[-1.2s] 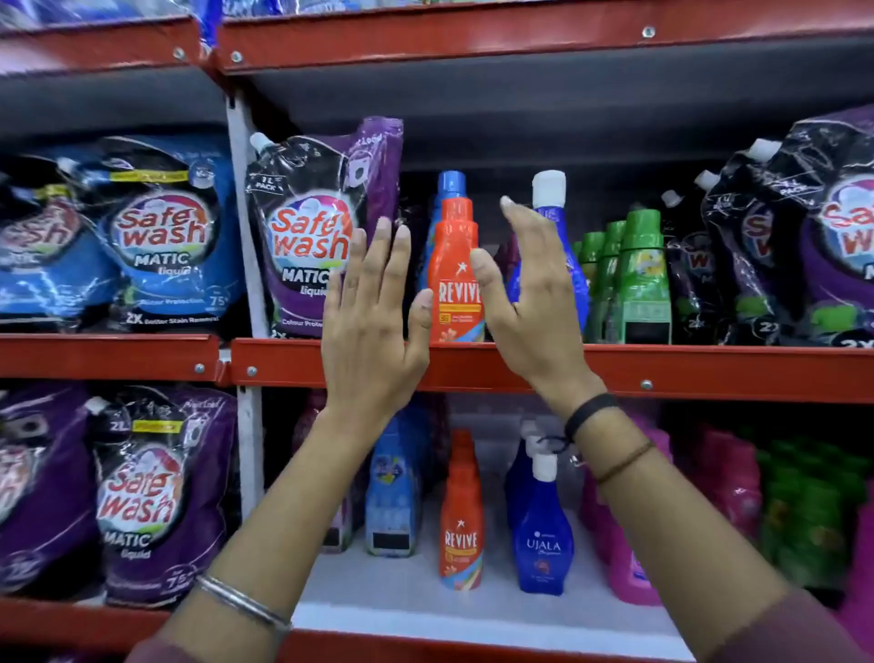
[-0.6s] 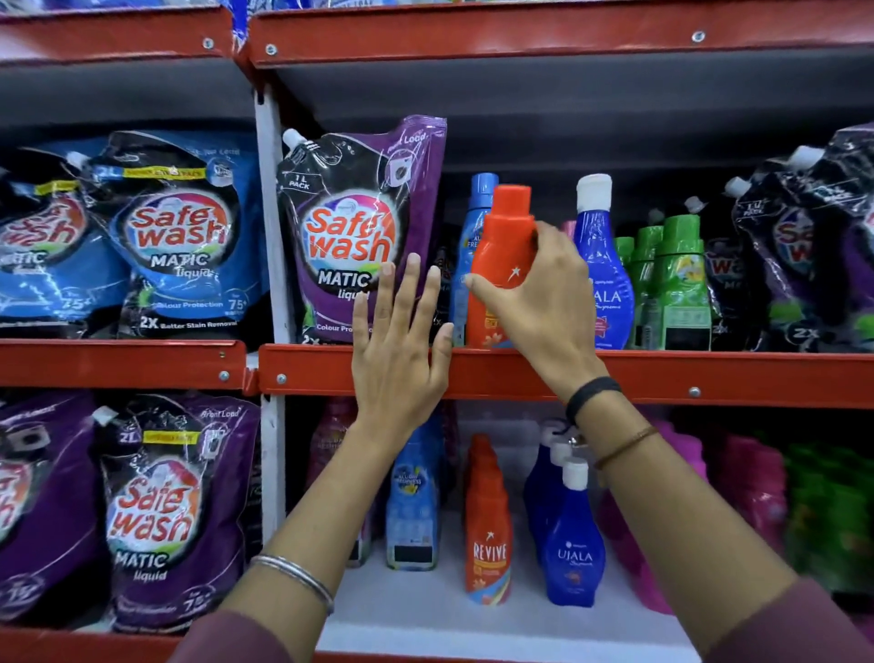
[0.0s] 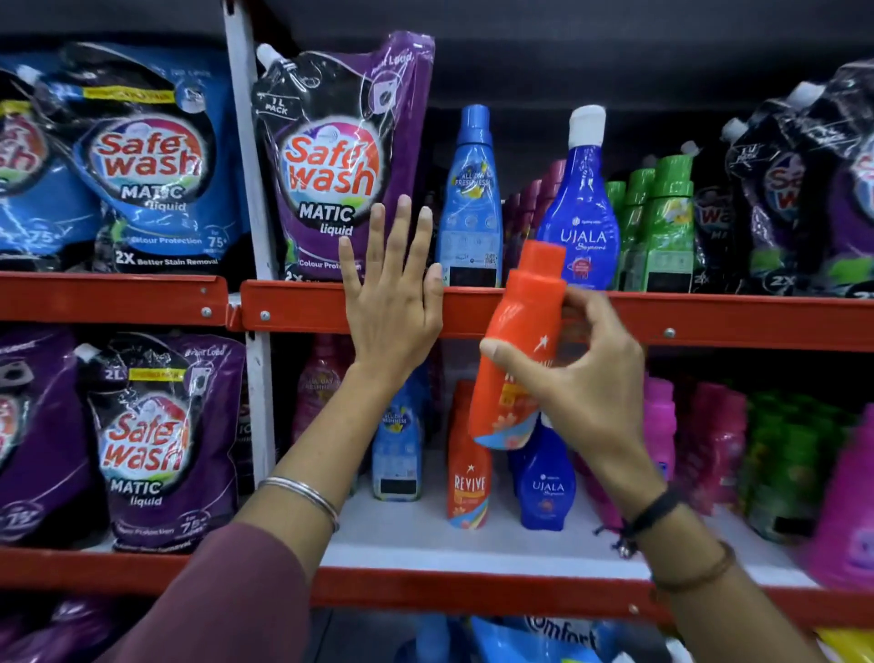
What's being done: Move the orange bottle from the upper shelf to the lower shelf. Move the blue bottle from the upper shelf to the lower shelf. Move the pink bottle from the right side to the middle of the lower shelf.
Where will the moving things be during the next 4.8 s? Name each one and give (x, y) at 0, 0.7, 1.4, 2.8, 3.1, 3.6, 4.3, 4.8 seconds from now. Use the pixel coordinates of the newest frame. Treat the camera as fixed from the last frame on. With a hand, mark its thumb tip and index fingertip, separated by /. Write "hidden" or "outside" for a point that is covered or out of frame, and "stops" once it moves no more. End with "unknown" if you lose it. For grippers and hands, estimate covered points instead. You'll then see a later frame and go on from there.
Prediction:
orange Revive bottle: (519, 349) (470, 495) stops
blue Ujala bottle with white cap: (579, 205) (579, 205) (579, 205) (623, 371) (573, 457) (558, 493) stops
pink Vanish bottle: (849, 506) (849, 506) (849, 506) (849, 506) (849, 506) (849, 506) (849, 506) (872, 492)
left hand: (432, 262)/(419, 207) (433, 265)/(424, 211) (468, 264)/(456, 208) (510, 266)/(498, 209) (509, 267)/(497, 210) (510, 266)/(496, 209) (579, 271)/(564, 214) (595, 266)/(585, 209)
right hand: (486, 339)/(547, 289) (446, 497)/(488, 456) (539, 386)/(576, 360) (629, 390)/(640, 349) (576, 474)/(585, 440) (560, 502)/(566, 473) (771, 460)/(775, 448) (826, 510)/outside

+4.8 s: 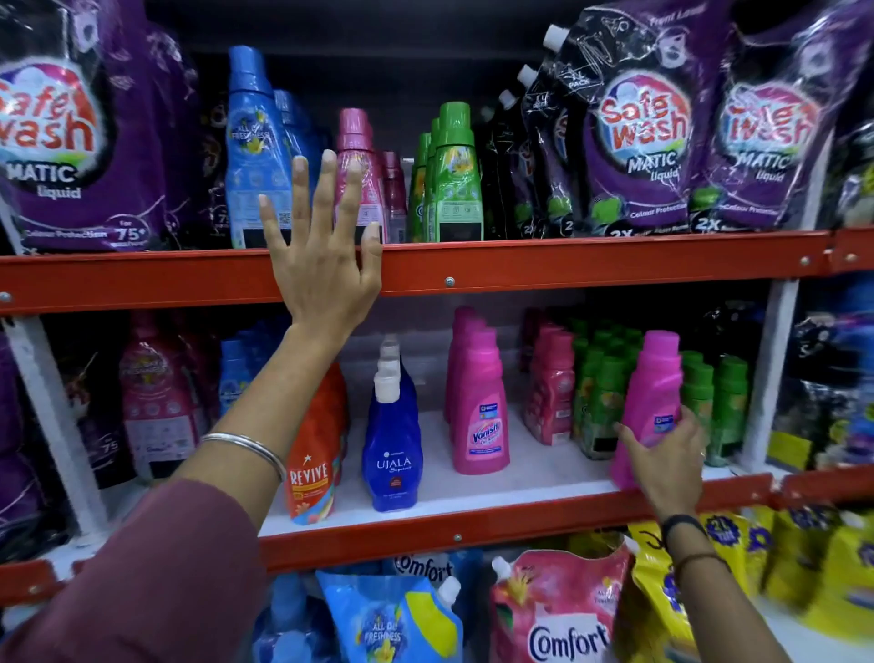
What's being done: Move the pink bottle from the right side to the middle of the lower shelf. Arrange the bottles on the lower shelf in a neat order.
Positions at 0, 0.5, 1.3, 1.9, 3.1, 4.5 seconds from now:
pink Vanish bottle: (650, 407) (595, 401) (487, 419) (497, 417) stops
left hand: (369, 221)/(348, 162) (366, 222)/(345, 161) (366, 222)/(347, 164) (485, 423)/(479, 381) (435, 451)/(441, 419) (229, 463)/(262, 429)
right hand: (618, 428)/(681, 411) (558, 419)/(619, 402) (455, 436)/(516, 423) (542, 429)/(518, 420) (518, 457)/(492, 433) (329, 460)/(323, 439)

